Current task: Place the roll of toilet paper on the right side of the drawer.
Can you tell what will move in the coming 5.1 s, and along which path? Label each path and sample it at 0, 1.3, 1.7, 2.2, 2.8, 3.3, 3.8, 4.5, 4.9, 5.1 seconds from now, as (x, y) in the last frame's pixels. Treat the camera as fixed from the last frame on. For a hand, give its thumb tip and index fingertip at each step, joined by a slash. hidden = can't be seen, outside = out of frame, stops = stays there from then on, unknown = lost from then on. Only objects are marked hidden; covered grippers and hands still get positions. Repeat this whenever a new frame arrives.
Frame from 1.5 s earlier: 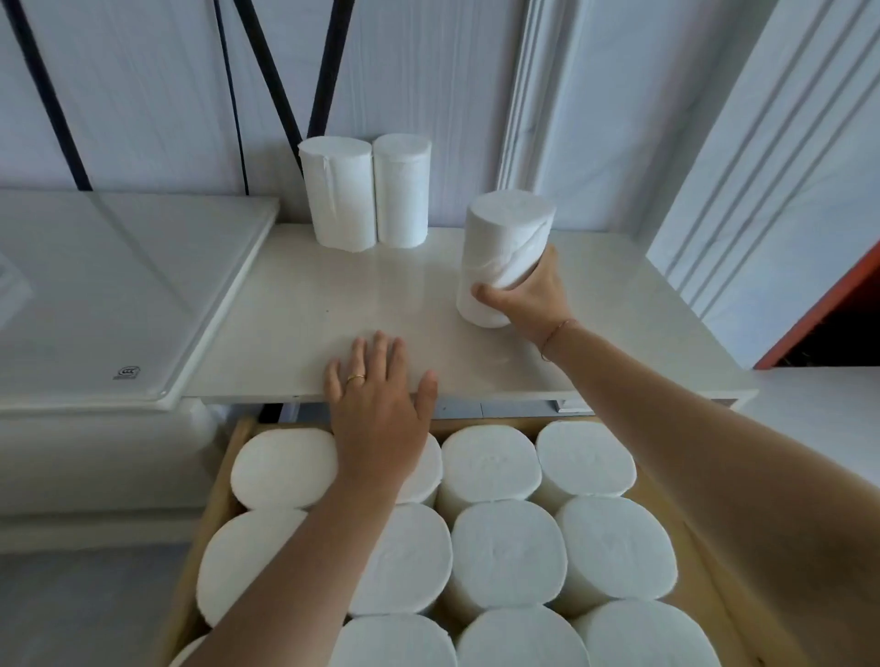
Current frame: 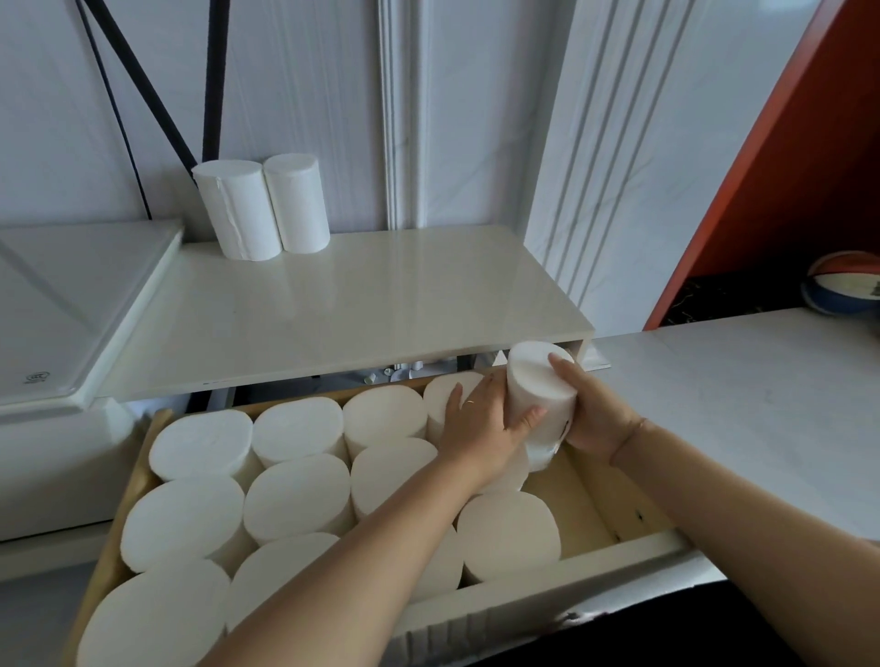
white toilet paper roll: (539, 402) (532, 419) (539, 426) (535, 415) (534, 399) (532, 393) (531, 386) stops
left hand: (541, 399)/(510, 362) (500, 434)/(480, 378) (499, 434)/(478, 379) (499, 434)/(479, 380) (500, 435)/(479, 378) (498, 434)/(477, 378) (382, 418)/(370, 356) (280, 335)/(257, 332) stops
right hand: (549, 351)/(521, 351) (500, 418)/(540, 382) (543, 444)/(530, 374) (536, 426)/(527, 367) (529, 390)/(539, 409) (522, 385)/(538, 407) (460, 338)/(493, 309) (270, 237)/(327, 206) (269, 225)/(320, 190) (275, 227)/(317, 192)

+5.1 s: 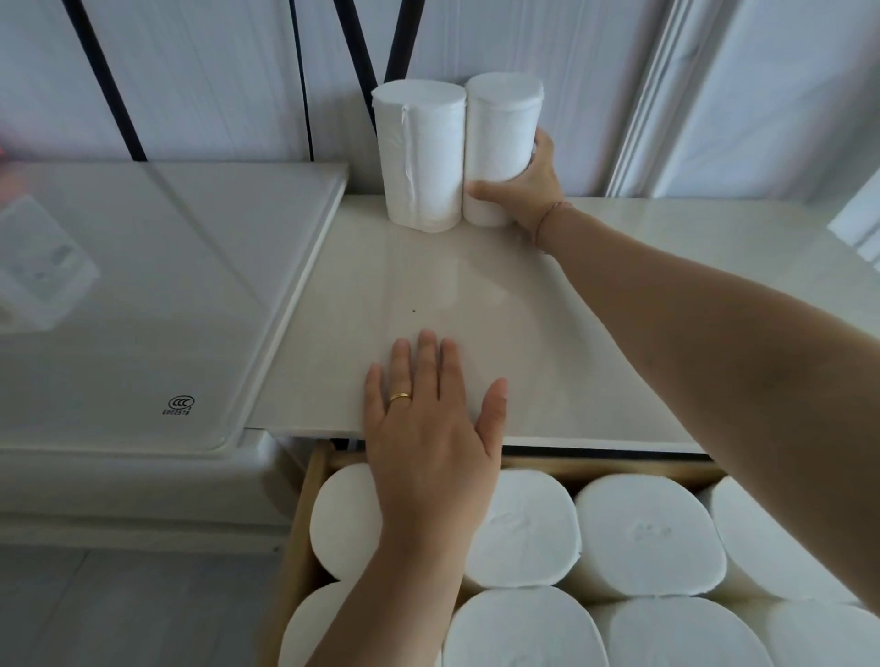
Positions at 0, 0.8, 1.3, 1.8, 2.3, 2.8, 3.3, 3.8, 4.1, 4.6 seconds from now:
white toilet paper roll: (500, 149) (620, 288) (829, 428) outside outside outside outside outside outside outside
left hand: (489, 378)/(442, 349) (494, 384)/(446, 349) (594, 494)/(548, 391) outside/(851, 562) outside outside outside outside outside outside
right hand: (468, 185)/(525, 135) (578, 355)/(610, 250) (743, 501)/(791, 362) outside outside outside outside outside outside outside

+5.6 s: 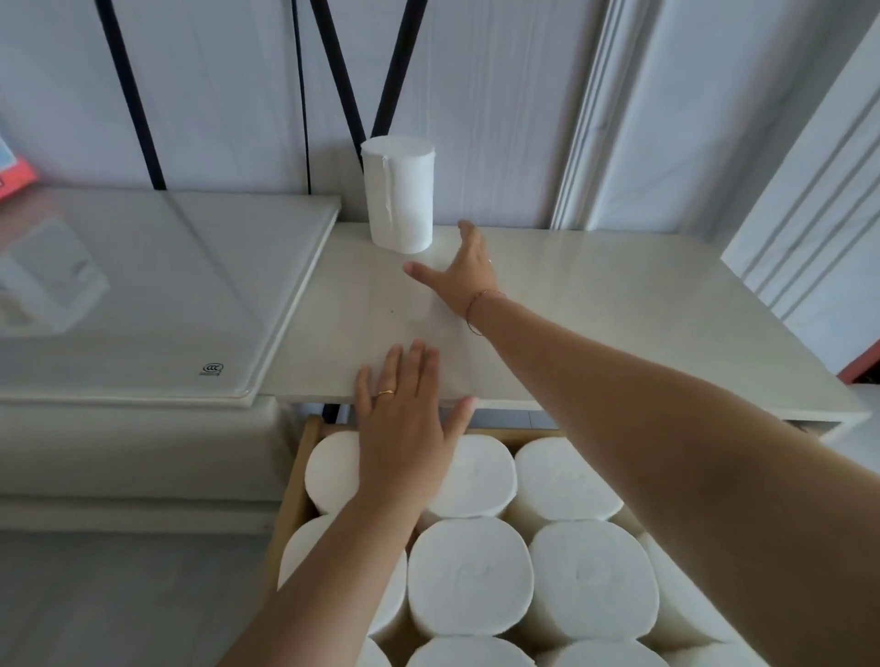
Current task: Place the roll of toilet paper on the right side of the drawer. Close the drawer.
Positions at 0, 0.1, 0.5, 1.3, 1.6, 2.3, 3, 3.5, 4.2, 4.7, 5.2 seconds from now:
white toilet paper roll with loose seam: (399, 194) (399, 194) (399, 194) (447, 237) (501, 281) (769, 472) outside outside outside outside outside
left hand: (471, 392)/(430, 346) (470, 390)/(430, 345) (468, 392)/(430, 357) (465, 391)/(428, 353) (468, 393)/(429, 351) (711, 517)/(656, 420) outside outside outside outside outside/(876, 614)
right hand: (404, 263)/(462, 220) (399, 248)/(457, 212) (382, 219)/(440, 190) (425, 272)/(459, 232) (474, 318)/(512, 267) (717, 527)/(721, 429) outside outside outside outside outside

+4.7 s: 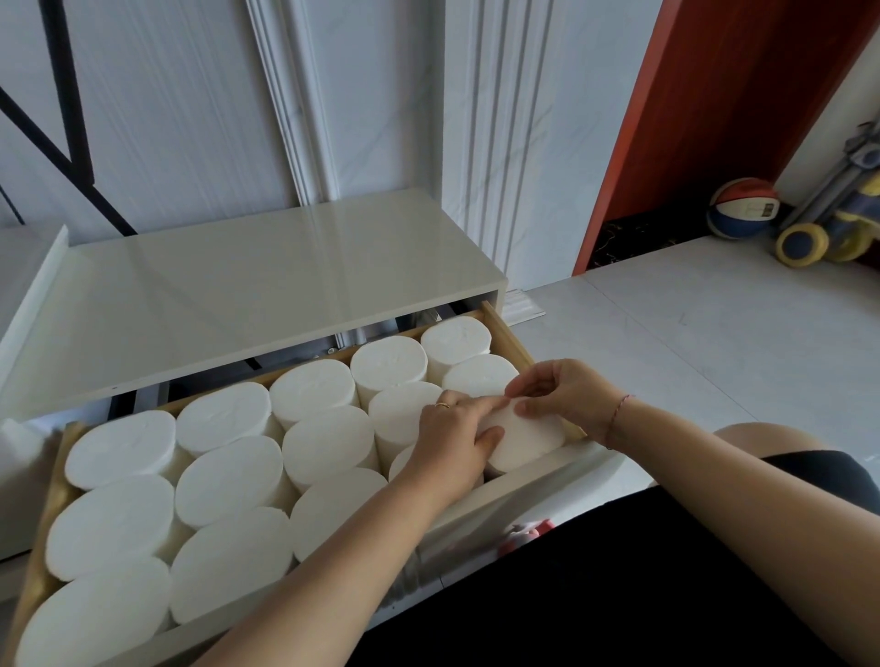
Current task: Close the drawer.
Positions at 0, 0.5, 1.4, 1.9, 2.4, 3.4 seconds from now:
white toilet paper roll with loose seam: (524, 435) (511, 431) (519, 403) hidden hidden hidden
wooden drawer with white front: (316, 472) (316, 472) (330, 449) (322, 398) (322, 379) (326, 378)
left hand: (497, 423)/(505, 390) (497, 426)/(491, 389) (264, 468)/(229, 413) (243, 373)/(207, 336) (244, 336)/(217, 302) (247, 319)/(225, 296)
right hand: (514, 411)/(507, 395) (510, 402)/(504, 389) (419, 416)/(427, 362) (394, 335)/(412, 295) (377, 299)/(394, 267) (374, 283)/(386, 260)

